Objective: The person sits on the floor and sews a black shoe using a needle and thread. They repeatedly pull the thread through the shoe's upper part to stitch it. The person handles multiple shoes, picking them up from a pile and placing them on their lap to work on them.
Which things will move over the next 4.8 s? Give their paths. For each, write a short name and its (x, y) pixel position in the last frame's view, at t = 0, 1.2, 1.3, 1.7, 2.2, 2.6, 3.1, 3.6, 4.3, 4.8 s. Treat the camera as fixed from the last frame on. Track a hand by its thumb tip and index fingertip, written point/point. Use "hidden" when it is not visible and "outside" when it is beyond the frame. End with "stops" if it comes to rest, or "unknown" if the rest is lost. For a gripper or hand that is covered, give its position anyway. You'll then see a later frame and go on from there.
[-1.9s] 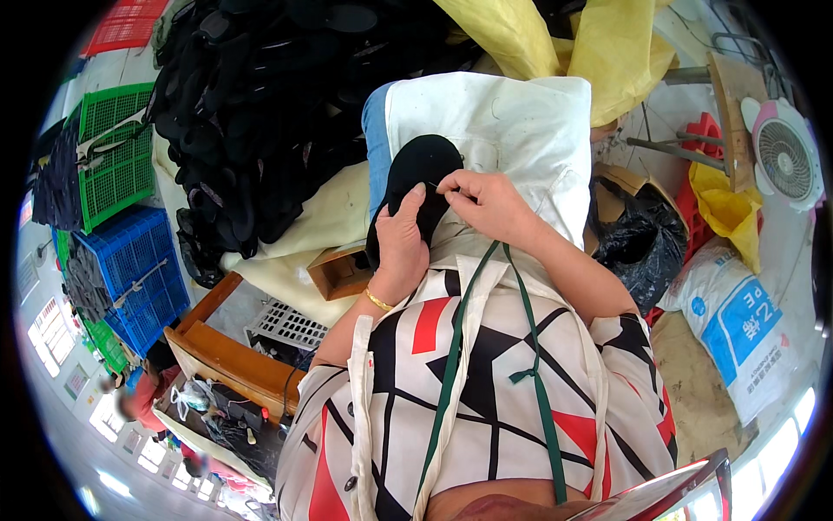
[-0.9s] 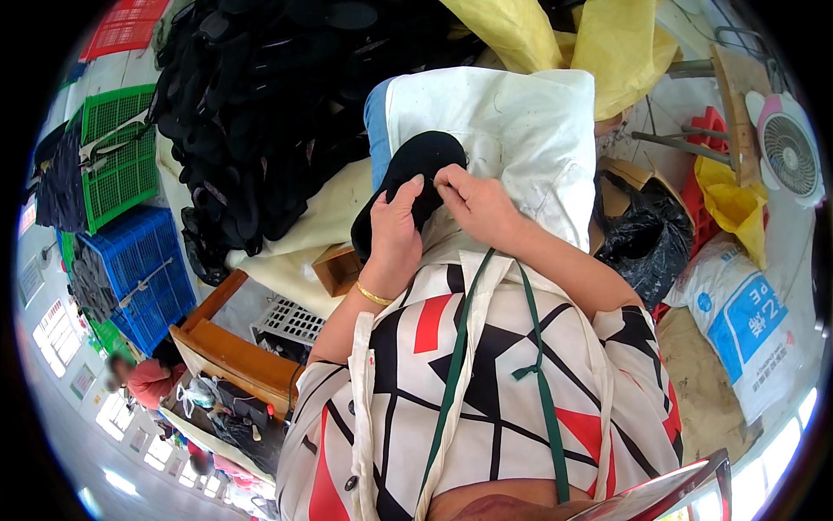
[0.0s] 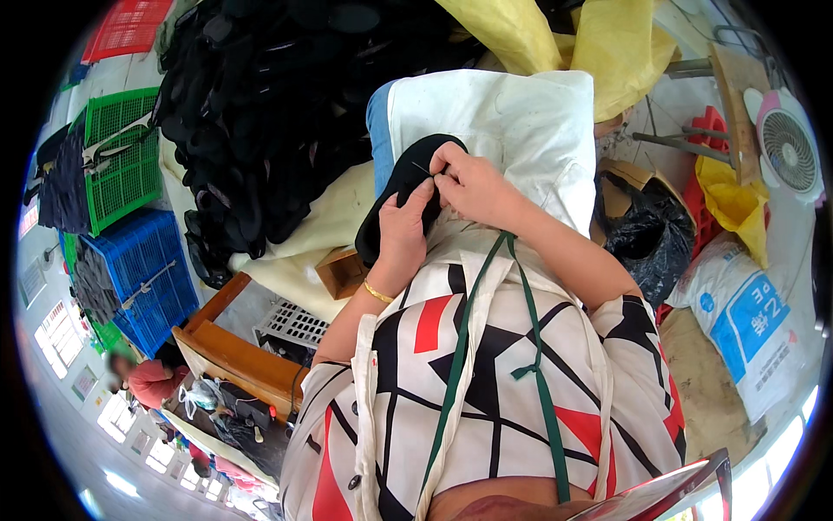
black cloth shoe: (405, 181) (490, 174) (488, 175) (473, 166) (473, 166) (473, 166) (473, 166) (473, 159) (469, 156) (466, 174)
sewing needle with black thread: (423, 169) (609, 181) (608, 184) (623, 176) (495, 207) (493, 206) (492, 206) (499, 199) (480, 193) (475, 209)
small silver bead ornament: hidden hidden hidden (477, 201) (480, 198) (480, 198) (487, 212) (495, 210) hidden hidden
left hand: (430, 185)/(434, 174) (493, 203)/(489, 187) (497, 208)/(487, 193) (484, 202)/(477, 198) (474, 191)/(482, 197) (474, 190)/(483, 196) (485, 200)/(483, 199) (493, 197)/(491, 197) (484, 209)/(481, 204) (473, 221)/(471, 211)
right hand: (438, 177)/(441, 168) (639, 175)/(635, 178) (631, 173)/(627, 175) (624, 178)/(621, 175) (507, 218)/(502, 209) (505, 216)/(498, 209) (501, 211)/(497, 211) (502, 196)/(501, 193) (486, 188)/(483, 181) (484, 214)/(485, 211)

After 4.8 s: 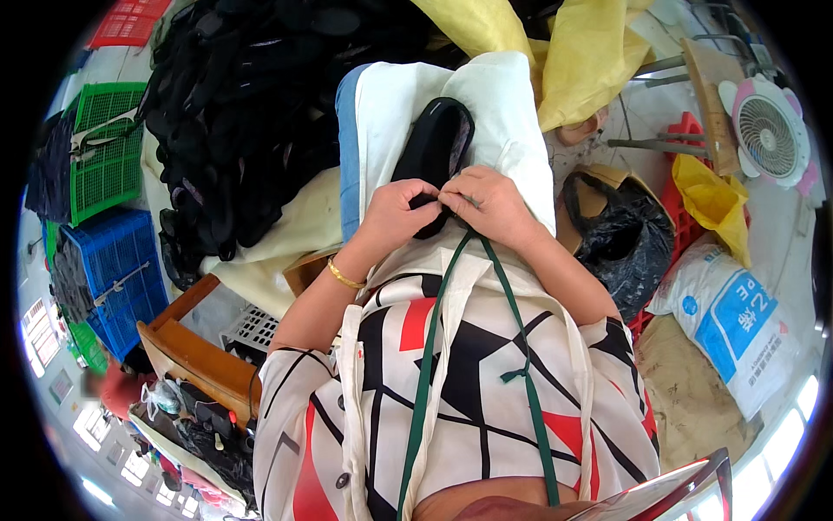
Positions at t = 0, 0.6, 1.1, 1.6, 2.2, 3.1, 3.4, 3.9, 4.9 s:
sewing needle with black thread: (440, 193) (449, 194) (604, 175) (452, 191) (437, 206) (419, 201) (419, 199) (536, 120) (431, 210)
left hand: (438, 206)/(436, 198) (440, 217)/(441, 206) (426, 230)/(434, 219) (421, 226)/(431, 215) (420, 224)/(431, 213) (415, 226)/(429, 216) (413, 226)/(425, 217) (417, 218)/(426, 207) (414, 214)/(415, 208)
right hand: (449, 198)/(450, 195) (463, 179)/(458, 188) (631, 161)/(619, 169) (471, 194)/(464, 195) (454, 213)/(447, 207) (435, 199)/(438, 193) (421, 196)/(426, 192) (558, 102)/(554, 106) (449, 220)/(442, 213)

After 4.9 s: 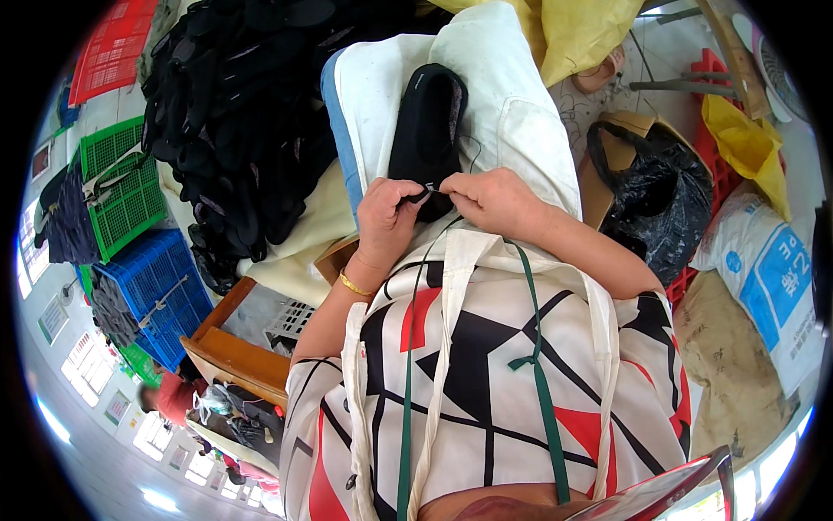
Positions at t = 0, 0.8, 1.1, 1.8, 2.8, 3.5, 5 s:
black cloth shoe: (427, 141) (426, 138) (425, 136) (423, 141) (426, 137) (425, 141) (377, 163)
sewing needle with black thread: (436, 189) (430, 180) (419, 177) (439, 110) (431, 149) (435, 119) (376, 125)
small silver bead ornament: (429, 186) (426, 180) (429, 183) (437, 191) (434, 191) (437, 180) (366, 129)
left hand: (419, 195)/(418, 190) (418, 196)/(418, 184) (419, 201)/(426, 188) (423, 198)/(429, 185) (424, 190)/(424, 184) (423, 202)/(393, 195) (361, 142)/(344, 139)
right hand: (457, 197)/(448, 191) (440, 185)/(448, 179) (433, 178)/(437, 178) (445, 95)/(443, 115) (446, 169)/(455, 168) (436, 140)/(454, 143) (380, 130)/(375, 115)

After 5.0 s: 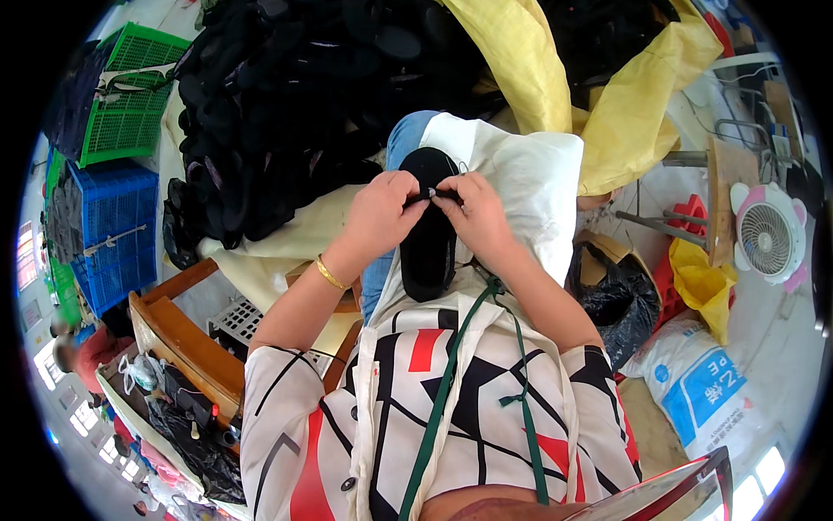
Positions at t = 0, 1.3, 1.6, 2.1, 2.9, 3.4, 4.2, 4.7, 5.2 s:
sewing needle with black thread: (440, 193) (450, 173) (458, 207) (451, 215) (442, 190) (430, 189) (427, 185) (430, 181) (439, 167)
left hand: (423, 202)/(411, 193) (431, 170)/(420, 183) (423, 167)/(411, 174) (427, 181)/(424, 170) (421, 172)/(410, 167) (420, 170)/(411, 176) (423, 169)/(416, 176) (425, 167)/(419, 175) (426, 169)/(423, 175)
right hand: (441, 199)/(444, 185) (501, 151)/(479, 173) (503, 175)/(496, 208) (476, 207)/(464, 222) (446, 204)/(444, 210) (438, 202)/(436, 205) (437, 204)/(440, 196) (438, 198)/(441, 193) (440, 177)/(446, 175)

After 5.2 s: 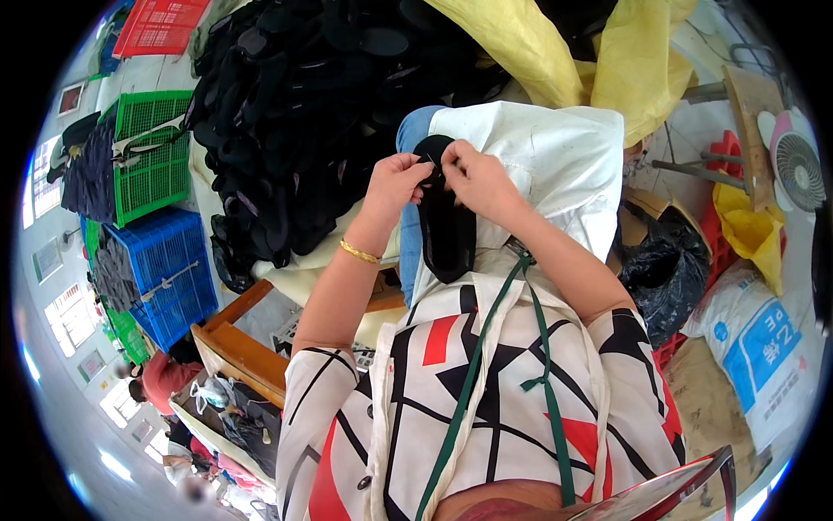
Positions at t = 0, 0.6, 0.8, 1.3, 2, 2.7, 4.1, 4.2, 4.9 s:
black cloth shoe: (444, 211) (448, 209) (448, 209) (446, 209) (448, 219) (482, 247) (473, 250) (477, 248) (484, 248)
sewing needle with black thread: (442, 159) (488, 141) (608, 117) (466, 145) (475, 160) (531, 199) (501, 212) (533, 206) (597, 219)
left hand: (431, 163)/(430, 170) (434, 164)/(432, 169) (434, 165)/(432, 170) (427, 169)/(422, 155) (442, 186)/(447, 163) (500, 209)/(502, 199) (496, 215)/(493, 218) (491, 211)/(490, 214) (500, 221)/(484, 213)
right hand: (445, 168)/(451, 165) (488, 132)/(483, 142) (608, 107)/(613, 121) (474, 147)/(471, 139) (492, 138)/(500, 158) (545, 195)/(540, 201) (509, 216)/(509, 211) (535, 218)/(533, 216) (597, 220)/(598, 217)

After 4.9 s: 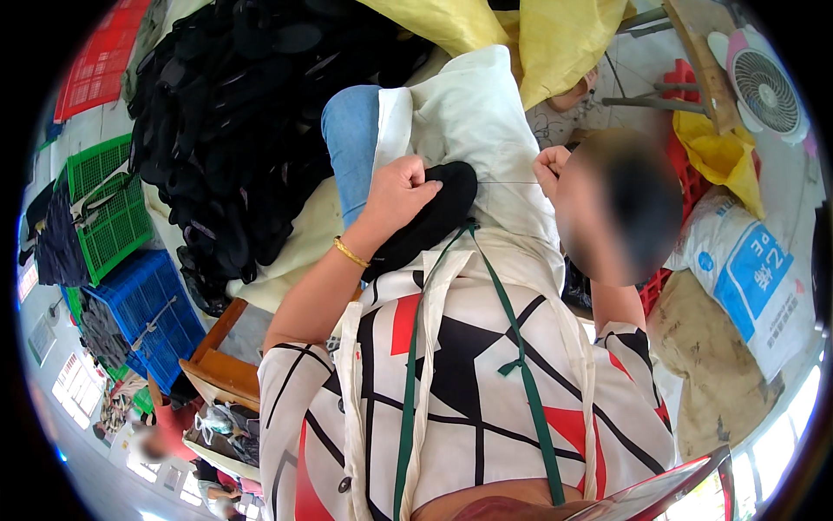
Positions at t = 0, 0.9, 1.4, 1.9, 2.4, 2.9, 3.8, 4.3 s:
black cloth shoe: (423, 221) (425, 223) (420, 226) (422, 224) (427, 213) (445, 205) (413, 214) (417, 209)
sewing needle with black thread: (539, 167) (473, 167) (434, 169) (476, 156) hidden hidden (446, 162) hidden
left hand: (434, 190)/(415, 186) (430, 175)/(429, 184) (426, 188)/(424, 192) (426, 196)/(424, 200) (437, 195)/(430, 190) (445, 182)/(439, 182) (425, 167)/(420, 164) (424, 161)/(419, 164)
right hand: (538, 168)/(539, 165) (516, 238)/(516, 240) (452, 185)/(452, 184) (486, 132)/(482, 139) (522, 131)/(520, 132) (536, 119)/(538, 122) (458, 169)/(456, 163) (469, 238)/(481, 225)

